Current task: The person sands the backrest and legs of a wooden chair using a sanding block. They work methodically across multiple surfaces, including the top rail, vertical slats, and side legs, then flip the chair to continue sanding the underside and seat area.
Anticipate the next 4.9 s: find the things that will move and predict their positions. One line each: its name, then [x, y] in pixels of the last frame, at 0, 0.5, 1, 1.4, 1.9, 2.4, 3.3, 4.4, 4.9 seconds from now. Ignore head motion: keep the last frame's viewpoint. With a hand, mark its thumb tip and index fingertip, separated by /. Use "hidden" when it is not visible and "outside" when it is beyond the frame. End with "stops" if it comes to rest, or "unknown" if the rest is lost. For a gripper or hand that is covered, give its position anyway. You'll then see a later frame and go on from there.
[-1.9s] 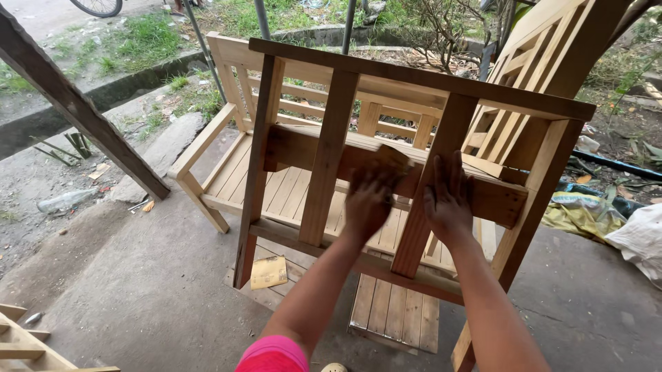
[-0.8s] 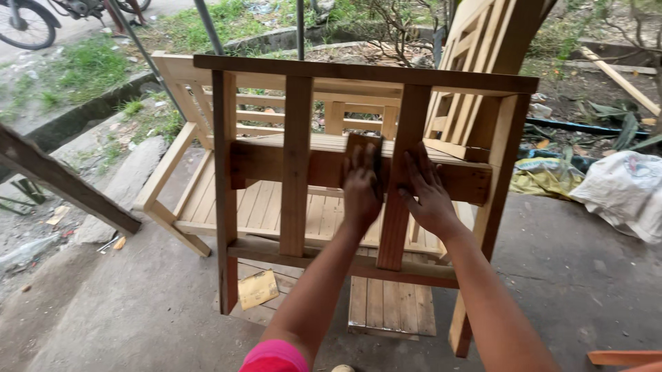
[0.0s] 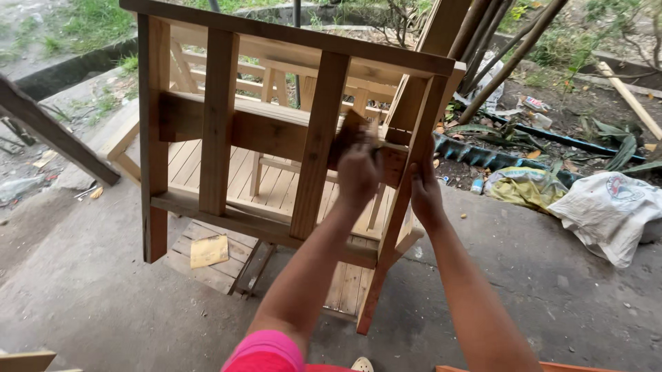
folded sandpaper piece: [357, 134] [398, 147] [395, 146] [441, 125] [444, 96] [444, 97] [427, 116] [417, 107] [442, 106]
left hand: [377, 151]/[370, 138] [402, 169]/[398, 166] [399, 163]/[398, 145] [456, 138]/[455, 110] [450, 132]/[439, 97] [450, 124]/[441, 91] [433, 133]/[425, 105] [423, 129]/[415, 95] [450, 127]/[447, 92]
right hand: [414, 166]/[432, 136] [422, 167]/[433, 142] [424, 167]/[434, 141] [425, 170]/[416, 159] [416, 172]/[409, 169] [403, 177]/[409, 163] [405, 173]/[406, 161] [397, 187]/[394, 177] [413, 213]/[411, 192]

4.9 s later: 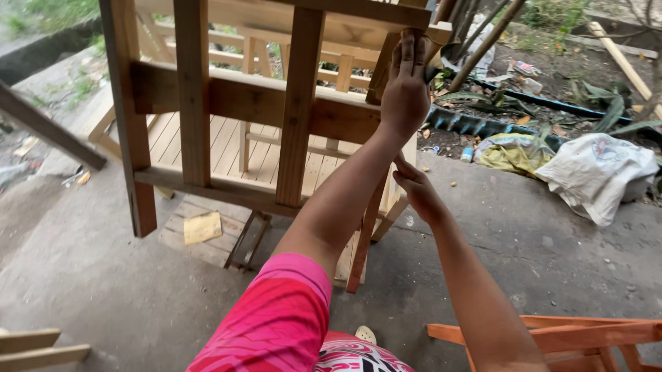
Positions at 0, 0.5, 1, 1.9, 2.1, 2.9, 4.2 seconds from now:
folded sandpaper piece: [418, 50] [419, 152] [409, 145] [412, 102] [404, 138] [380, 180] [386, 186]
left hand: [428, 74]/[423, 32] [419, 168]/[401, 143] [411, 156]/[398, 133] [412, 129]/[403, 92] [401, 151]/[396, 118] [381, 188]/[378, 163] [388, 187]/[387, 177]
right hand: [395, 173]/[393, 152] [406, 194]/[397, 185] [400, 190]/[390, 185] [420, 137]/[398, 119] [418, 140]/[395, 126] [410, 148]/[380, 135] [406, 179]/[379, 170]

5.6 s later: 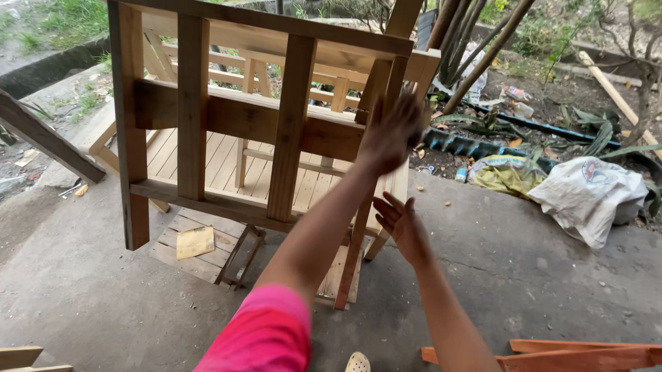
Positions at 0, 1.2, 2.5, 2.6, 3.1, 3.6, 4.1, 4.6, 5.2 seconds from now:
folded sandpaper piece: [412, 116] [409, 138] [392, 196] [403, 192] [424, 139] [387, 79] [383, 80] [372, 126] [363, 129]
left hand: [421, 132]/[421, 99] [422, 144]/[439, 132] [397, 203]/[412, 182] [397, 199]/[407, 192] [377, 118]/[375, 118] [346, 110]/[335, 120] stops
right hand: [415, 200]/[386, 196] [390, 163]/[379, 157] [389, 216]/[409, 176] [405, 225]/[414, 179] [408, 159]/[409, 146] [363, 98]/[370, 70] [360, 106]/[370, 75] [355, 139]/[360, 108] [348, 148]/[353, 117]

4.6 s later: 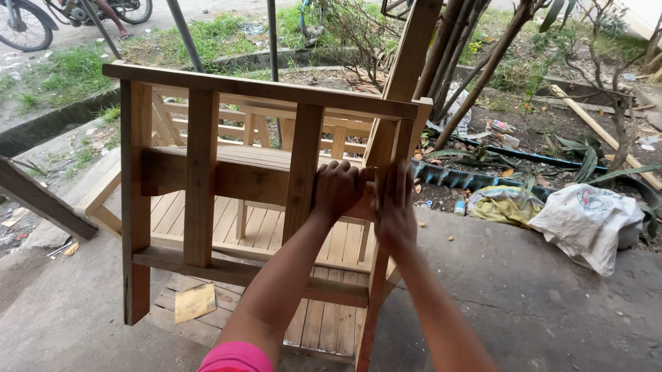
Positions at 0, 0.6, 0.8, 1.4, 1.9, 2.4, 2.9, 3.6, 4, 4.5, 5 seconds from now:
folded sandpaper piece: [396, 184] [387, 187] [395, 145] [391, 187] [387, 200] [398, 168] [400, 150] [393, 154] [394, 169] [391, 154] [391, 154]
right hand: [378, 197]/[384, 167] [371, 206]/[377, 176] [380, 171]/[382, 142] [373, 203]/[379, 171] [374, 215]/[383, 182] [380, 178]/[383, 149] [378, 179]/[396, 151] [372, 166]/[409, 141] [370, 181]/[404, 155] [368, 180]/[388, 154] [373, 180]/[397, 155]

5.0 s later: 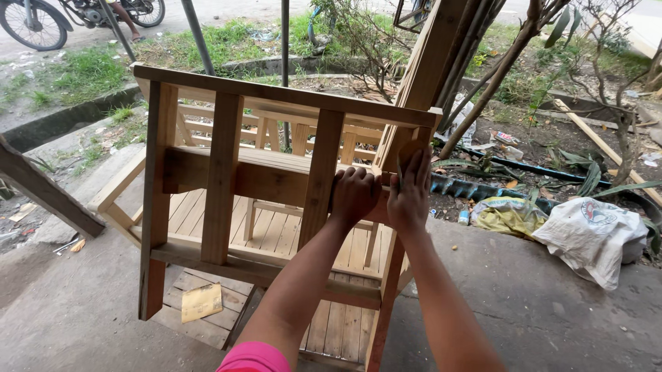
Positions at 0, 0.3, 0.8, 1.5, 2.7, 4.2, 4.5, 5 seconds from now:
folded sandpaper piece: [413, 157] [418, 147] [411, 161] [413, 152] [387, 284] [393, 272] [394, 263] [393, 237]
left hand: [379, 177]/[369, 185] [379, 176]/[369, 185] [379, 177]/[369, 185] [376, 180]/[366, 188] [367, 265]/[364, 237] [362, 283]/[352, 290] stops
right hand: [394, 182]/[419, 159] [394, 175]/[424, 153] [391, 175]/[421, 151] [392, 170]/[422, 146] [364, 290]/[385, 269] [372, 288]/[393, 264] [373, 287]/[391, 264] [376, 258]/[386, 240]

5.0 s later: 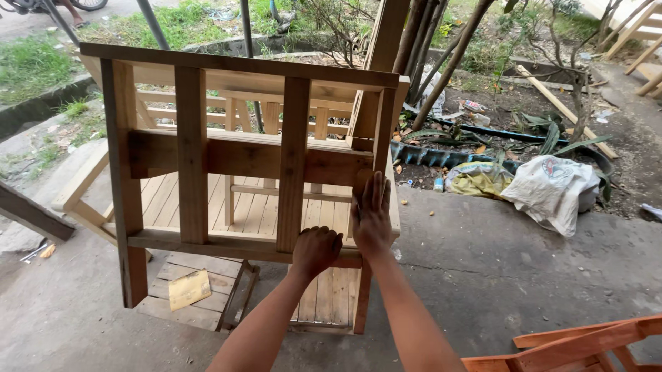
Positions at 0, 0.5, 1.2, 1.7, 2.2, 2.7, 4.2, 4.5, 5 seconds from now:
folded sandpaper piece: [370, 188] [369, 193] [362, 234] [363, 226] [371, 168] [372, 137] [377, 129] [366, 239] [372, 228]
left hand: [340, 236]/[331, 245] [337, 235]/[331, 221] [338, 236]/[331, 220] [337, 236]/[330, 221] [335, 236]/[328, 219] [349, 169]/[347, 147] [351, 154]/[345, 143] [352, 166]/[347, 146] [337, 271]/[331, 260]
right hand: [356, 211]/[364, 191] [356, 209]/[368, 185] [350, 251]/[364, 227] [349, 243]/[360, 217] [356, 185]/[372, 159] [358, 158]/[373, 130] [362, 138]/[386, 115] [350, 248]/[364, 228] [354, 243]/[377, 221]

